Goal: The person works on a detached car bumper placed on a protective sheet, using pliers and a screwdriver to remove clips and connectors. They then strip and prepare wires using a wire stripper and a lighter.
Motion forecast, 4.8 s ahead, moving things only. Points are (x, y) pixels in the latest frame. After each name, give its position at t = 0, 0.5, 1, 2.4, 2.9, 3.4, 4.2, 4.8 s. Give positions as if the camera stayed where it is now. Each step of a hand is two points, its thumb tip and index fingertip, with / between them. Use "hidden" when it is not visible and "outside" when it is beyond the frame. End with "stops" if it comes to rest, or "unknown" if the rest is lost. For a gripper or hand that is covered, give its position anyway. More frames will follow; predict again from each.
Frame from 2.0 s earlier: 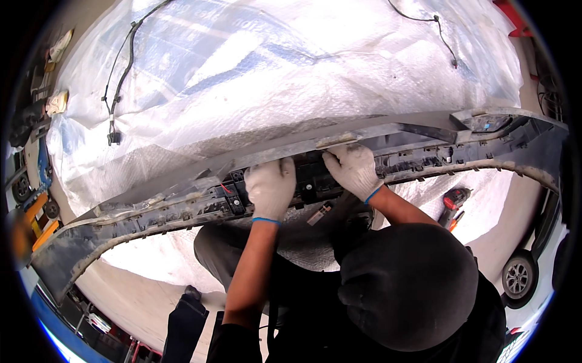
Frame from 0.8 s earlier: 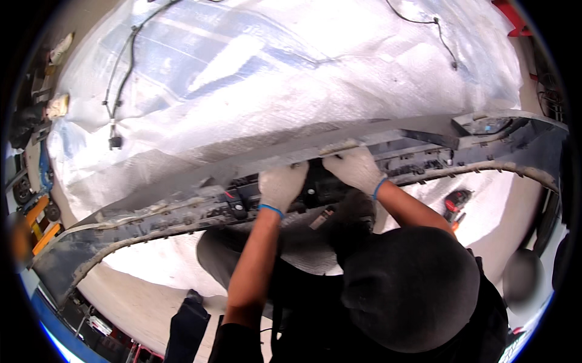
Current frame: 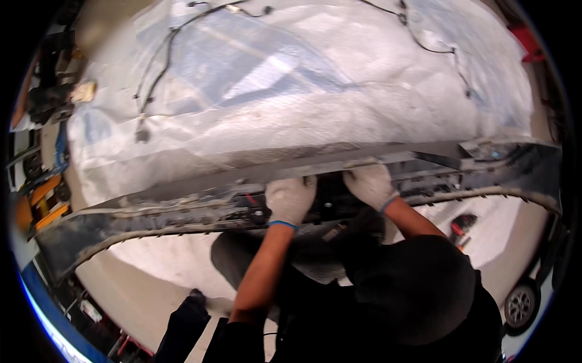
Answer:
dark gray car bumper: (327, 186) (331, 187) (330, 188) (331, 187) (332, 188) (343, 185) (330, 184) (330, 186)
left hand: (313, 171)/(302, 173) (324, 175)/(319, 174) (325, 177)/(321, 169) (325, 180)/(321, 175) (326, 178)/(320, 178) (314, 176)/(316, 171) (319, 171)/(314, 166) (320, 173)/(314, 167)
right hand: (348, 171)/(351, 168) (346, 176)/(347, 171) (344, 176)/(346, 184) (349, 184)/(346, 177) (354, 180)/(352, 175) (385, 186)/(382, 186) (345, 183)/(350, 177) (345, 174)/(350, 175)

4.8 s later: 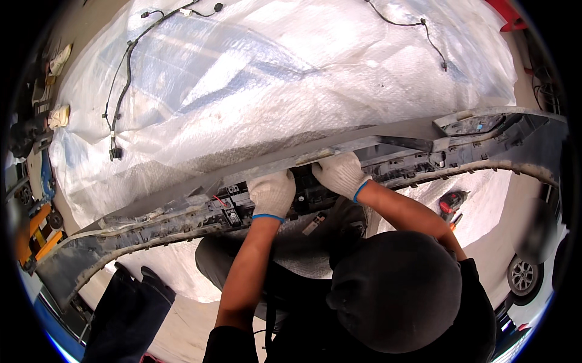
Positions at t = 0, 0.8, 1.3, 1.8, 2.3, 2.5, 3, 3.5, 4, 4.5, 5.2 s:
left hand: (287, 169)/(281, 163) (296, 172)/(294, 166) (297, 179)/(295, 168) (294, 177)/(290, 165) (293, 180)/(290, 166) (294, 177)/(293, 167) (294, 179)/(294, 168) (296, 180)/(295, 164) (295, 180)/(292, 169) stops
right hand: (313, 166)/(319, 166) (315, 170)/(310, 162) (313, 171)/(312, 163) (315, 166)/(314, 166) (311, 167)/(310, 165) (310, 168)/(306, 162) (313, 167)/(308, 159) (310, 163)/(312, 156) (309, 165)/(313, 159) (315, 168)/(310, 160) (308, 176)/(310, 160)

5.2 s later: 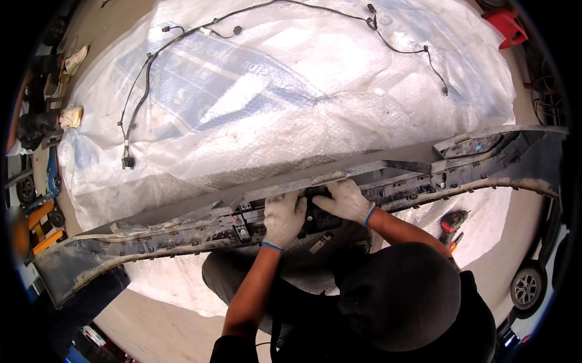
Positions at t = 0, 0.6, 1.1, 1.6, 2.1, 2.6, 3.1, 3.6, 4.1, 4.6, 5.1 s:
left hand: (301, 202)/(299, 191) (295, 197)/(289, 192) (297, 192)/(291, 190) (300, 195)/(294, 189) (300, 193)/(292, 186) (298, 192)/(292, 190) (299, 191)/(293, 191) (299, 187)/(292, 186) (301, 190)/(296, 187) (301, 190)/(294, 188) (301, 195)/(296, 188)

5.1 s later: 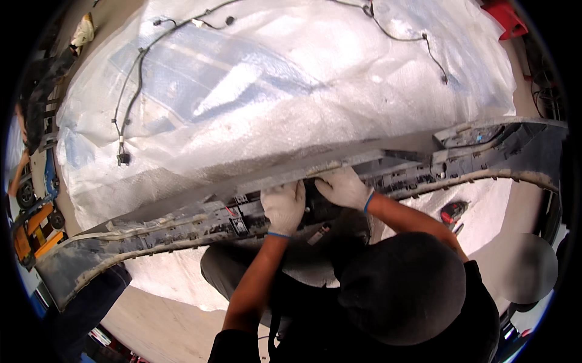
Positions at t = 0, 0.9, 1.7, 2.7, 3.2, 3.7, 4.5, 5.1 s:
dark gray car bumper: (307, 192) (293, 188) (306, 190) stops
left hand: (298, 185)/(294, 178) (290, 181)/(286, 177) (293, 176)/(287, 173) (290, 179)/(289, 176) (301, 173)/(292, 172) (299, 176)/(292, 172) (298, 172)/(290, 171) (294, 184)/(292, 179)
right hand: (316, 184)/(311, 173) (415, 195)/(413, 187) (316, 170)/(319, 171) (317, 176)/(314, 173) stops

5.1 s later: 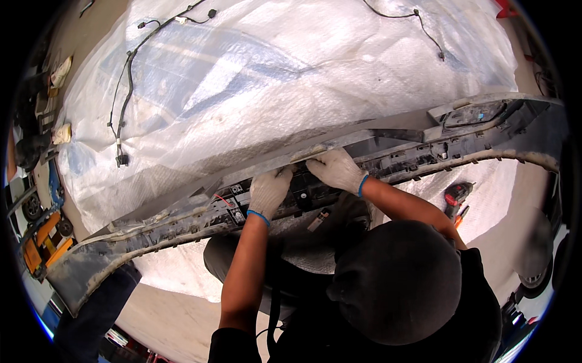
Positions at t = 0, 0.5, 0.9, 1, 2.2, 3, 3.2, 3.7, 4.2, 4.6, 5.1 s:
dark gray car bumper: (299, 178) (291, 178) (285, 181) (285, 181) (295, 176) (305, 180) (305, 180) (304, 181) (304, 180) stops
orange-handled pliers: (460, 217) (460, 217) (460, 217) (455, 221) (312, 202) (315, 193) (313, 193) (310, 192) (319, 191) (319, 180) (313, 177)
left hand: (287, 171)/(286, 166) (294, 173)/(284, 169) (280, 166)/(275, 163) (280, 168)/(275, 166) (297, 165)/(297, 161) (297, 169)/(290, 170) (296, 172)/(291, 167) (294, 172)/(290, 170) (294, 172)/(293, 163) (300, 169)/(296, 164) (300, 165)/(298, 162)
right hand: (310, 164)/(306, 161) (301, 169)/(301, 166) (435, 193)/(438, 185) (458, 204)/(463, 199) (344, 212)/(337, 206) (342, 210)/(336, 214) (344, 209)/(336, 212) (344, 205)/(337, 212) (351, 212)/(347, 203) (364, 197)/(354, 173) (362, 182)/(351, 165)

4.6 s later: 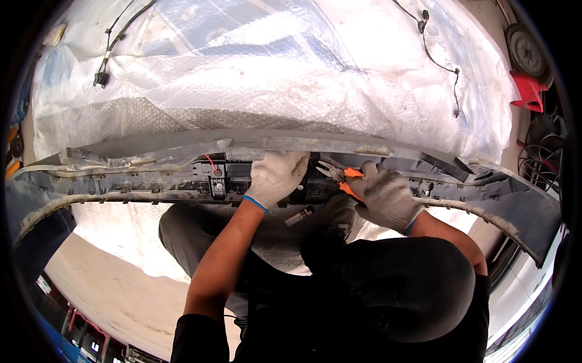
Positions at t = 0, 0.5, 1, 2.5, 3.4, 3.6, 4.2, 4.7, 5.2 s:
orange-handled pliers: (348, 180) (344, 173) (343, 173) (344, 167) (345, 167) (348, 168) (349, 190) (341, 177) (341, 172)
left hand: (305, 159)/(301, 152) (307, 155)/(303, 151) (304, 157)/(301, 153) (306, 162)/(301, 159) (310, 165)/(309, 154) (307, 164)/(302, 149) (314, 156)/(300, 151) (301, 157)/(285, 157) (297, 163)/(285, 152)
right hand: (360, 207)/(359, 182) (361, 192)/(357, 174) (363, 188)/(358, 175) (362, 197)/(354, 169) (362, 192)/(352, 166) (365, 196)/(356, 171) (348, 218)/(351, 203) (334, 199)/(336, 184) (335, 192)/(334, 179)

